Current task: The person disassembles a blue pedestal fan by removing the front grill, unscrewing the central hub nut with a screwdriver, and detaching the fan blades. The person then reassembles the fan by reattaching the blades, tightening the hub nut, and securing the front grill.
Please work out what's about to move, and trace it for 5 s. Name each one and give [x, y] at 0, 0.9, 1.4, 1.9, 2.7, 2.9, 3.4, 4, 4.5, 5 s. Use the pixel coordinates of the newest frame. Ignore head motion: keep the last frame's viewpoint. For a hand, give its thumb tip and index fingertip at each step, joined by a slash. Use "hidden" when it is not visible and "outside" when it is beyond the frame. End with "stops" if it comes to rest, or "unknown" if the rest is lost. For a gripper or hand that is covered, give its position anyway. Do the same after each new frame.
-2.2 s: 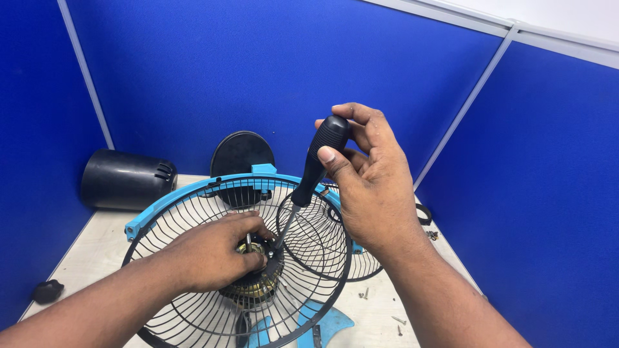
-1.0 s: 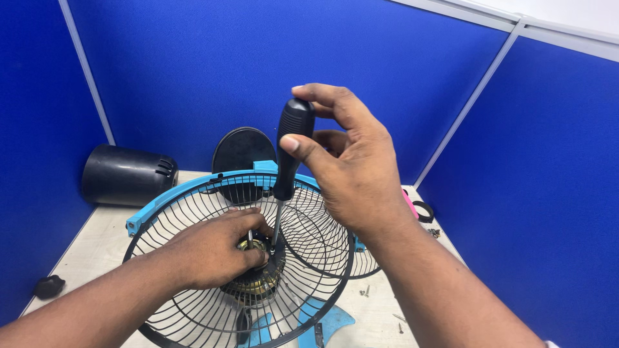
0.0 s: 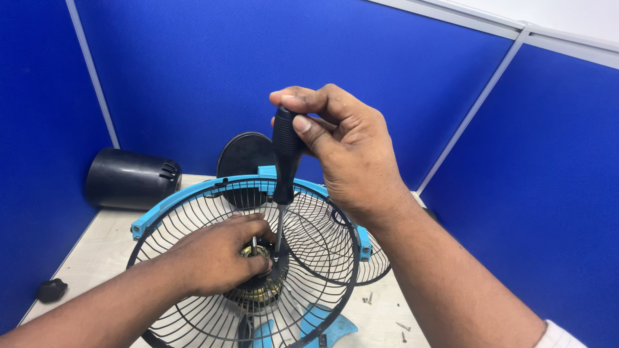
black-handled Phillips screwdriver: [285, 180] [294, 187] [294, 190] [288, 188] [287, 181] [284, 187] [289, 182] [284, 181] [298, 182] [286, 183]
right hand: [295, 113]/[285, 102] [267, 142]/[271, 107] [269, 154]/[290, 129] [275, 131]/[294, 103] [266, 136]/[272, 94] [275, 141]/[281, 100] [279, 127]/[275, 100] [280, 119]/[267, 85] [308, 120]/[292, 91] [292, 122]/[282, 91]

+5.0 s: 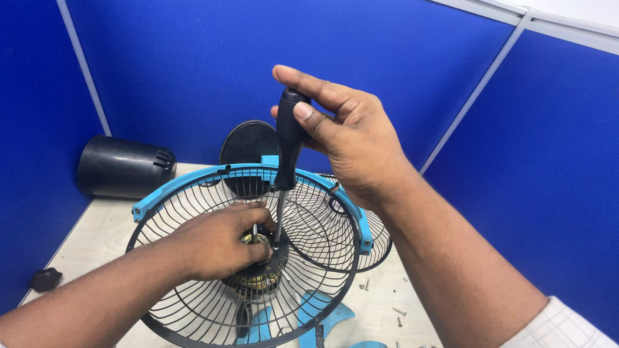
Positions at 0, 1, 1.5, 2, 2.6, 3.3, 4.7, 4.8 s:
black-handled Phillips screwdriver: [287, 167] [278, 169] [281, 166] [273, 174] [291, 174] [289, 168] [285, 172] [292, 170]
right hand: [294, 104]/[283, 72] [277, 91]/[269, 77] [286, 89]/[275, 75] [250, 112]/[271, 97] [274, 109]/[306, 86] [270, 108]/[278, 78] [297, 96]/[274, 91] [289, 99]/[284, 86]

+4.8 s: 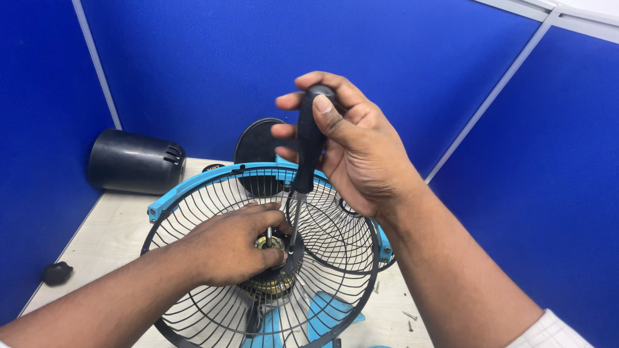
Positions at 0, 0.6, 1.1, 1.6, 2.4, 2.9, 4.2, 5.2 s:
left hand: [286, 259]/[286, 234] [283, 257]/[285, 231] [279, 255]/[287, 226] [283, 256]/[285, 229] [277, 258]/[281, 231] [283, 258]/[286, 231] [275, 266]/[287, 229] [279, 268]/[289, 213]
right hand: [306, 94]/[300, 81] [334, 87]/[305, 80] [299, 98]/[316, 75] [291, 107]/[305, 74] [302, 105]/[305, 90] [304, 87]/[286, 91] [310, 79]/[295, 103] [328, 69]/[302, 101]

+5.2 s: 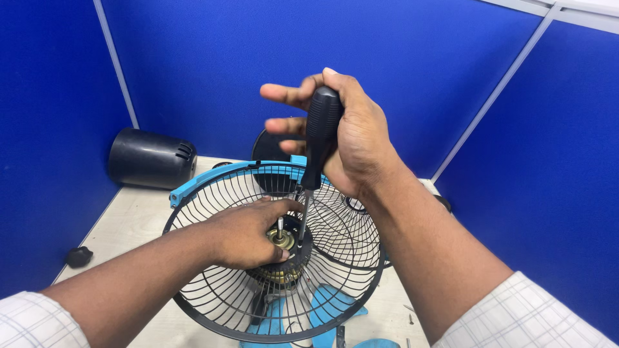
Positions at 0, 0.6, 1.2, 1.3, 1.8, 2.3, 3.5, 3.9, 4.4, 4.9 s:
black-handled Phillips screwdriver: [313, 167] [308, 180] [304, 182] [313, 168] [377, 197] [431, 256] [395, 308] [399, 297] [402, 300] [396, 300]
fan grill with motor and blue bracket: [280, 244] [280, 246] [281, 247] [281, 247] [279, 243] [275, 239] [269, 236] stops
left hand: [286, 260]/[296, 208] [289, 264]/[283, 202] [287, 266]/[286, 205] [288, 266]/[286, 205] [290, 260]/[295, 206] [284, 257]/[285, 227] [270, 221]/[265, 225] [267, 224]/[263, 223] [267, 226]/[263, 223] [267, 231]/[261, 227]
right hand: [334, 69]/[308, 99] [312, 75]/[302, 111] [300, 75]/[298, 108] [311, 62]/[310, 97] [427, 100]/[419, 129] [477, 195]/[467, 213] [383, 342]/[394, 329] [387, 314]/[402, 306] [402, 316]/[405, 302] [406, 318]/[401, 302]

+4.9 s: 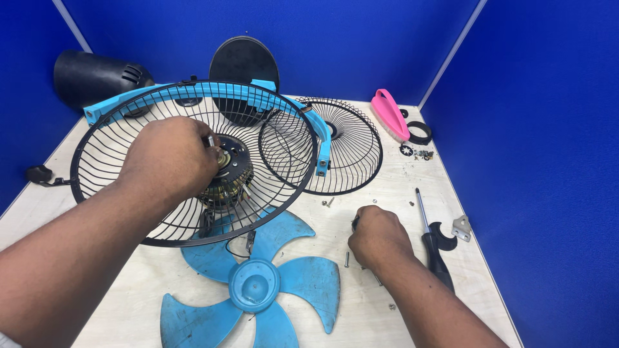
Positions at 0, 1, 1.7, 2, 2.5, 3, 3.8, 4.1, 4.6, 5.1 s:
black-handled Phillips screwdriver: [355, 223] [319, 172] [295, 176] [298, 182] [246, 143] [318, 195] [382, 235] [383, 238] [398, 255] [417, 270]
fan grill with motor and blue bracket: [216, 160] [238, 170] [234, 170] [239, 169] [235, 173] [232, 173] [222, 166] [203, 160] [213, 172] [218, 170]
blue five-blade fan propeller: [254, 286] [254, 286] [254, 286] [254, 286] [254, 286] [254, 286] [254, 286] [254, 286] [293, 288] [303, 309]
left hand: [210, 153]/[207, 150] [171, 139]/[176, 111] [124, 120]/[152, 129] [122, 136]/[184, 139] [222, 215]/[231, 147] [218, 206]/[222, 152] [213, 181]/[212, 150] [210, 184]/[210, 159] [186, 208]/[184, 182] [188, 249]/[180, 238]
right hand: [361, 239]/[360, 225] [259, 133]/[266, 123] [225, 151]/[226, 145] [234, 157]/[232, 151] [234, 163]/[235, 156] [264, 154]/[270, 153] [345, 196]/[349, 192] [341, 201]/[344, 195] [336, 254]/[333, 242] [354, 266]/[347, 257]

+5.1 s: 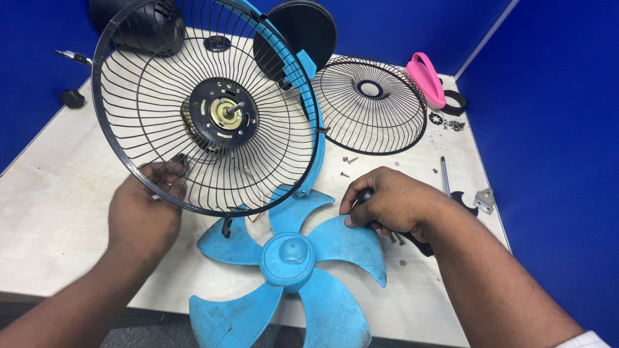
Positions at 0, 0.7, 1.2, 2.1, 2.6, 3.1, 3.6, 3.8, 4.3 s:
black-handled Phillips screwdriver: [416, 241] outside outside [484, 167] [483, 197] [441, 227] [383, 223] [364, 224] [349, 228]
blue five-blade fan propeller: [288, 259] [336, 319] [415, 246] [444, 86] [438, 96] stops
left hand: [183, 184]/[177, 173] [250, 280]/[242, 268] [354, 227]/[340, 217] [396, 104]/[393, 102] [383, 127]/[383, 127] [358, 226]/[356, 233] [293, 229]/[296, 225] [259, 223]/[266, 216] [229, 179]/[237, 187]
right hand: [349, 227]/[344, 218] [417, 291]/[415, 282] [525, 245]/[532, 248] [493, 116]/[495, 117] [492, 136]/[492, 138] [465, 170]/[466, 175] [419, 174]/[414, 187] [388, 175]/[393, 193] [358, 182]/[372, 205]

